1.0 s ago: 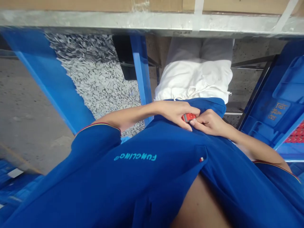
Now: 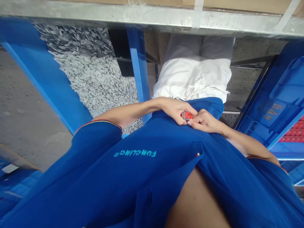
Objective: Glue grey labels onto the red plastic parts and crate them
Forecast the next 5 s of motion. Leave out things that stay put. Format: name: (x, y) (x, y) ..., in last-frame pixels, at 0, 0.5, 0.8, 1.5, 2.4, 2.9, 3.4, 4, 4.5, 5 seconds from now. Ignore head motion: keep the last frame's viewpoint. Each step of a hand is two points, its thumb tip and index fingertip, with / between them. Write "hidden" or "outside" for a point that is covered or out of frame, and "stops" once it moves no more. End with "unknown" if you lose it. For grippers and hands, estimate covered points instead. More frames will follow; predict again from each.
red plastic part: (187, 115) (186, 115) (189, 115) (188, 116) (188, 92) (201, 39) outside (303, 30) outside hidden
small grey label: (192, 119) (193, 119) (194, 118) hidden (226, 94) outside outside outside stops
left hand: (182, 125)/(185, 122) (182, 124)/(185, 123) (186, 132)/(187, 117) (186, 127)/(187, 123) (184, 90)/(194, 100) (216, 57)/(219, 34) outside outside/(271, 35) (278, 55)/(252, 60) (274, 50)/(238, 56)
right hand: (187, 125)/(203, 126) (187, 124)/(203, 125) (187, 126)/(204, 125) (189, 124)/(205, 126) (217, 98)/(210, 109) outside outside (265, 57)/outside outside unknown

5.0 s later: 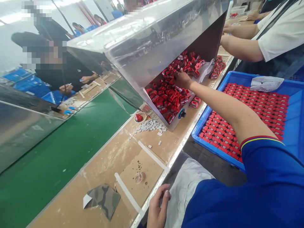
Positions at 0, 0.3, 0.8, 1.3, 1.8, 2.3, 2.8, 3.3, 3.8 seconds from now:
left hand: (169, 190)/(171, 189) (163, 197)/(166, 197) (153, 203)/(156, 202) (151, 195)/(154, 195) (150, 196)/(152, 196) (151, 194)/(152, 196) (151, 191)/(152, 193) stops

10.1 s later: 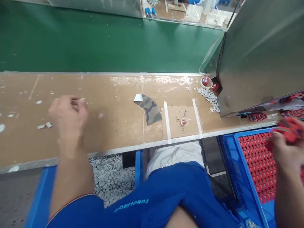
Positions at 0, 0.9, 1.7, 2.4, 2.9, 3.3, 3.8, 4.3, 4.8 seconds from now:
red plastic part: hidden hidden (185, 136) (179, 134) stops
red plastic part: hidden (149, 92) (165, 97) stops
thin glue stick: (187, 120) (187, 120) (187, 120) (188, 119) (189, 120) (186, 130) (191, 125) (187, 122) (187, 122)
left hand: (87, 104)/(85, 103) (153, 139)/(156, 140) (190, 145)/(190, 129) (182, 137)/(182, 131) (182, 137)/(182, 129) (182, 136)/(182, 130) (182, 136)/(181, 130) stops
right hand: (271, 130)/(294, 119) (153, 97)/(149, 87) (184, 139)/(179, 129) (191, 118)/(188, 118) (194, 119)/(193, 120) (190, 131)/(191, 130) (195, 125)/(194, 125) (214, 111)/(210, 107) (211, 114)/(209, 114)

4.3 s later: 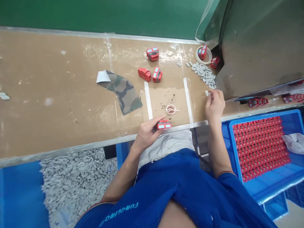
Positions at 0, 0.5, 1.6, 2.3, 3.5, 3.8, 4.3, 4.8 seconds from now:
red plastic part: (164, 124) (164, 126) (162, 130) (163, 135) (162, 130) (161, 129) stops
small grey label: hidden (205, 98) (167, 127) (167, 134) (166, 129) stops
left hand: (165, 129)/(165, 117) (166, 130)/(166, 117) (165, 134)/(166, 123) (165, 137)/(168, 127) (164, 137)/(166, 125) (163, 137)/(165, 125) stops
right hand: (209, 97)/(205, 91) (206, 99)/(203, 99) (167, 128)/(168, 130) (167, 134)/(166, 135) (167, 134)/(169, 137) (166, 134)/(168, 138) (164, 134)/(167, 139) (164, 135)/(167, 140)

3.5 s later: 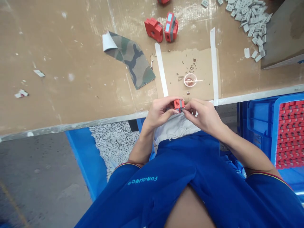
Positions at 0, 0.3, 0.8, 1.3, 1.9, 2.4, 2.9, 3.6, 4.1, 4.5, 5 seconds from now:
red plastic part: (179, 105) (178, 105) (176, 104) (176, 104) outside hidden hidden hidden hidden hidden hidden
red plastic part: (154, 30) (154, 30) (154, 30) (154, 30) (151, 33) (139, 84) (165, 91) (163, 91) (167, 92) (174, 95) (176, 97)
thin glue stick: (194, 81) (194, 81) (194, 81) (194, 81) (194, 81) (194, 81) (194, 81) (188, 80) (191, 74) (196, 77) (186, 91)
left hand: (181, 114)/(184, 100) (180, 113)/(183, 100) (178, 114)/(182, 101) (179, 115)/(182, 102) (160, 41)/(153, 31) (136, 79)/(139, 66) (165, 96)/(166, 80) (160, 96)/(169, 87) (171, 98)/(168, 87) (178, 102)/(177, 91) (178, 103)/(179, 94)
right hand: (185, 111)/(187, 114) (184, 110)/(186, 115) (181, 110)/(185, 116) (181, 111)/(185, 117) outside outside (206, 95)/(203, 82) (187, 85)/(186, 87) (195, 72)/(189, 73) (204, 72)/(204, 75) (191, 91)/(191, 92)

